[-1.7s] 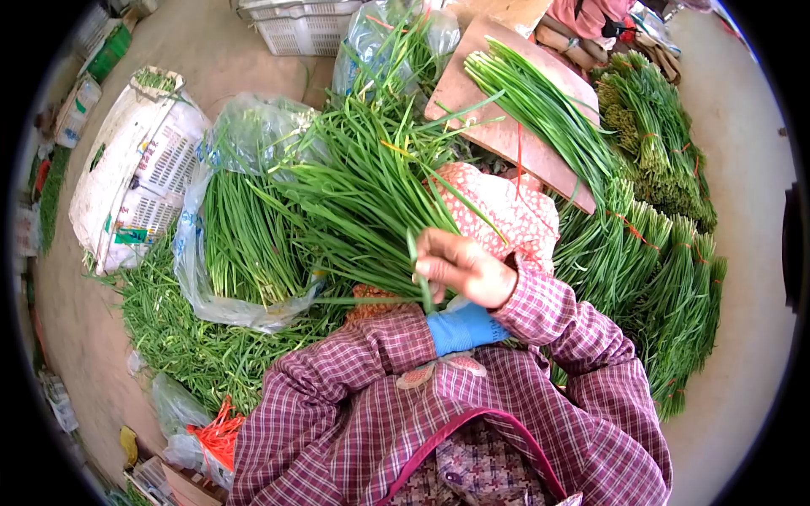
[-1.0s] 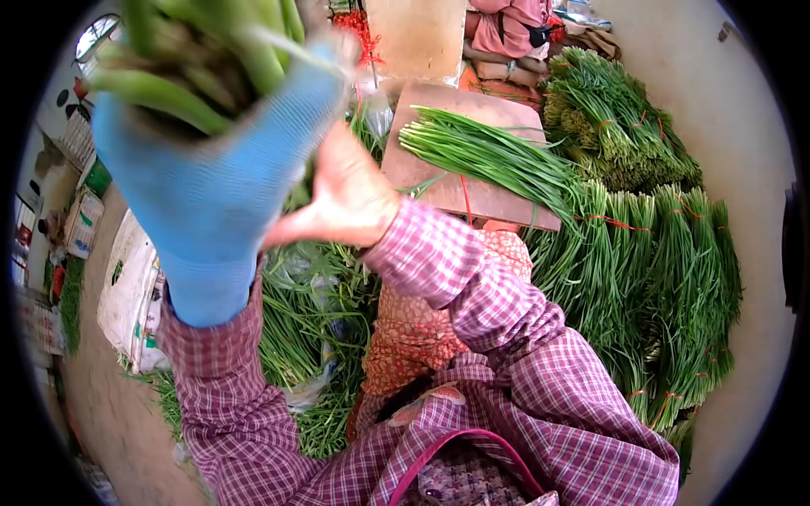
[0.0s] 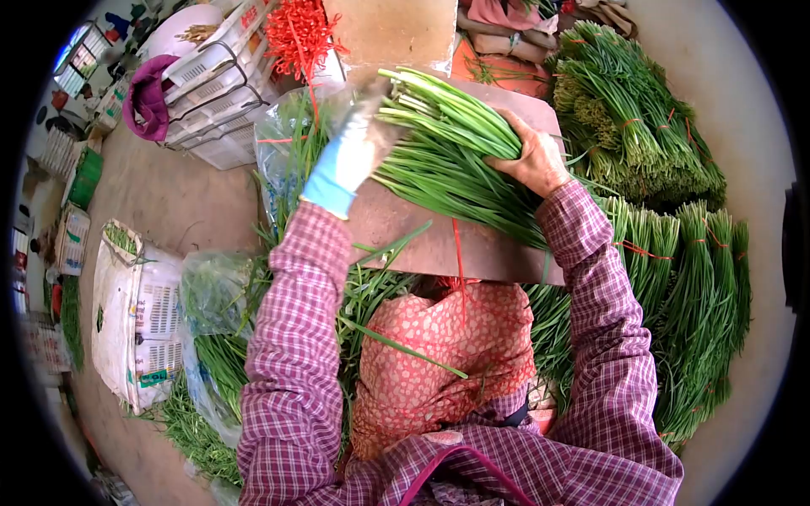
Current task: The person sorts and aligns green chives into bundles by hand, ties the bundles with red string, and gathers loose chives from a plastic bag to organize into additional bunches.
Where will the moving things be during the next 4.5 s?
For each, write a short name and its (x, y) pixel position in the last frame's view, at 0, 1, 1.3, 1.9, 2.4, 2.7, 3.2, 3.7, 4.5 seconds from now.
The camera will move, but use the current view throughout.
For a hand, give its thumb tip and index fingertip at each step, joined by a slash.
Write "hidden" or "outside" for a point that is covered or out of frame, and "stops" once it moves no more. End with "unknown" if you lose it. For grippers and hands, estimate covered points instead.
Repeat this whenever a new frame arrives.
handful of green chives: (478, 129) (480, 122) (479, 124) (481, 121) (448, 153) hidden hidden hidden hidden
left hand: (357, 95)/(392, 86) (346, 123)/(342, 119) (402, 138)/(405, 130) (345, 116)/(343, 106) (211, 188)/(194, 175) (169, 356)/(171, 343) (283, 411)/(261, 414) (279, 415)/(259, 413) (266, 428)/(275, 411)
right hand: (489, 160)/(492, 110) (494, 159)/(495, 112) (494, 159)/(494, 112) (494, 157)/(497, 108) (465, 184)/(475, 124) (453, 164)/(446, 118) (264, 360)/(261, 348) (295, 414)/(299, 398) (269, 410)/(291, 389)

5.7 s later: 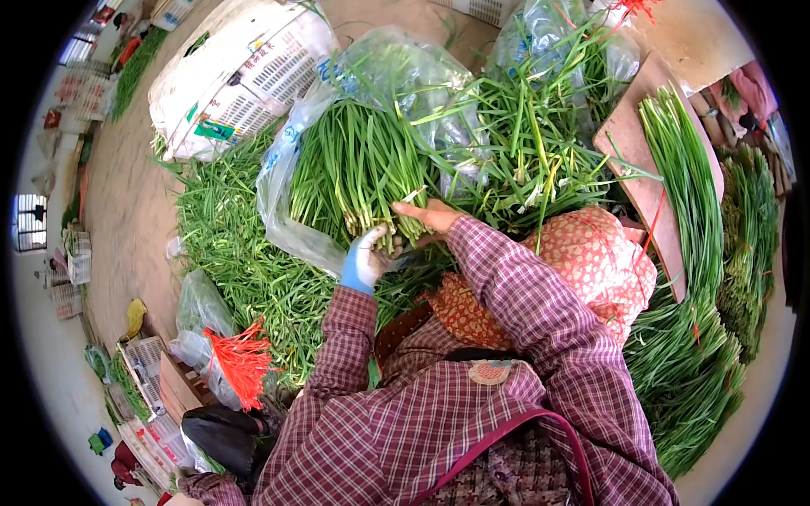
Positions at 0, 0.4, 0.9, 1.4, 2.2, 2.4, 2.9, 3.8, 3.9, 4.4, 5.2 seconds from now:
handful of green chives: (390, 171) (395, 154) (501, 78) (484, 173) (416, 184) (418, 182) (352, 153) (377, 157) (387, 160) (322, 181) (339, 199)
left hand: (378, 226)/(388, 222) (375, 229)/(382, 229) (343, 246)/(341, 245) (477, 331)/(506, 98) (415, 196)/(434, 129) (408, 196)/(425, 128) (342, 180)/(331, 115) (365, 177)/(371, 119) (370, 182)/(379, 121) (338, 209)/(328, 163) (354, 227)/(344, 186)
right hand: (391, 207)/(424, 206) (406, 215)/(425, 211) (590, 193)/(582, 174) (575, 261)/(554, 240) (534, 214)/(545, 170) (573, 164)/(577, 149) (628, 139)/(636, 142) (559, 118)/(577, 87) (537, 117)/(548, 85) (596, 154)/(606, 145) (580, 153)/(577, 153)

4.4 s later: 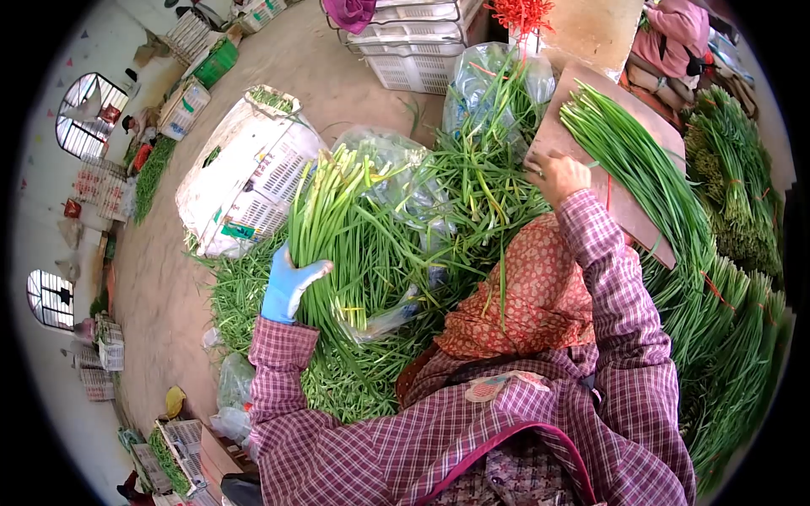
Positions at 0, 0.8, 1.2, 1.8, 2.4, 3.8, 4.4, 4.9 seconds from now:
handful of green chives: (316, 247) (328, 256) (334, 252) (340, 250) (340, 250) (345, 266) (367, 264) (347, 265)
left hand: (328, 263)/(319, 235) (340, 271)/(331, 249) (347, 268)/(340, 242) (355, 268)/(346, 238) (356, 267)/(344, 232) (352, 281)/(367, 250) (370, 283)/(381, 262) (351, 283)/(379, 248)
right hand: (521, 173)/(531, 162) (488, 177)/(492, 178) (420, 208)/(440, 193) (461, 188)/(471, 169) (477, 162)/(488, 161) (595, 67)/(579, 69) (392, 173)/(406, 160) (447, 177)/(451, 153)

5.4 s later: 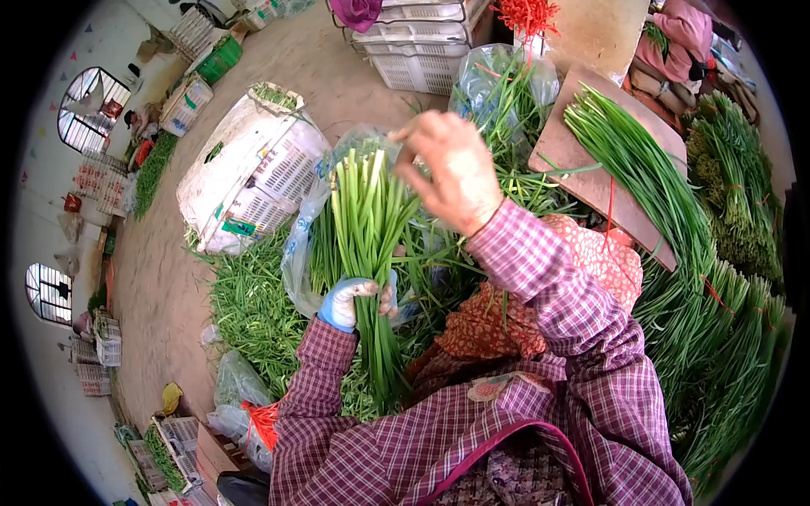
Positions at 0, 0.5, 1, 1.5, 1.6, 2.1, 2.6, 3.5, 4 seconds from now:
handful of green chives: (367, 263) (326, 272) (435, 223) (444, 260) (437, 278) (359, 164) (332, 132) (704, 171) (659, 125)
left hand: (370, 287)/(394, 255) (322, 273)/(344, 242) (426, 244)/(468, 229) (351, 230)/(369, 209) (359, 205)/(378, 192) (206, 87)/(223, 60) (211, 43)/(211, 35) (613, 91)/(612, 84) (594, 104)/(599, 95)
right hand: (408, 161)/(412, 142) (575, 114)/(586, 106) (407, 166)/(390, 153) (405, 248)/(404, 208) (385, 254)/(385, 222) (453, 245)/(450, 205) (517, 147)/(533, 105) (692, 169)/(706, 138) (648, 132)/(657, 115)

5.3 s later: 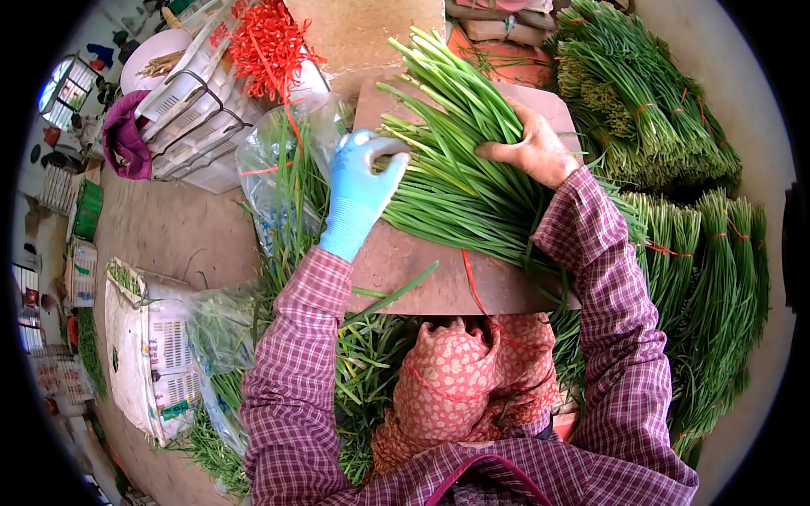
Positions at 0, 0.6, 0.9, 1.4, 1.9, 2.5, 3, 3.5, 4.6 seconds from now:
handful of green chives: (491, 120) (497, 120) (496, 118) (493, 118) (492, 119) (479, 127) (474, 137) (473, 137) (470, 171)
left hand: (406, 158)/(403, 151) (260, 145)/(260, 121) (421, 185)/(422, 177) (432, 174)/(431, 161) (445, 175)/(446, 160) (374, 123)/(380, 118) (289, 167)/(284, 151) (397, 181)/(384, 173) (360, 181)/(355, 165)
right hand: (481, 149)/(479, 113) (486, 146)/(484, 108) (487, 146)/(484, 106) (484, 145)/(480, 108) (483, 145)/(481, 111) (477, 154)/(475, 120) (472, 163)/(470, 121) (472, 164)/(468, 120) (465, 201)/(463, 135)

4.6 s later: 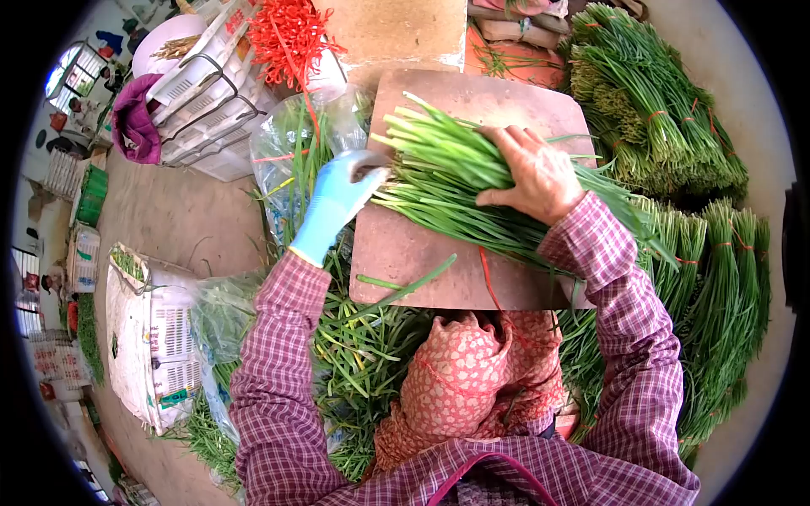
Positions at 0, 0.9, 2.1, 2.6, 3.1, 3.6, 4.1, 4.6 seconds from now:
large bunch of aligned chives: (478, 209) (478, 209) (478, 209) (505, 194) (520, 195) (515, 214) (529, 213) (548, 226)
left hand: (379, 171)/(373, 155) (397, 158)/(394, 147) (249, 157)/(240, 151) (462, 236)/(489, 143) (457, 238)/(474, 142) (461, 241)/(479, 149) (462, 240)/(465, 160) (465, 240)/(467, 158)
right hand: (485, 194)/(486, 129) (485, 178)/(487, 128) (483, 174)/(486, 126) (482, 200)/(480, 141) (509, 206)/(516, 136) (474, 174)/(471, 160) (538, 243)/(533, 230) (501, 316)/(496, 309)

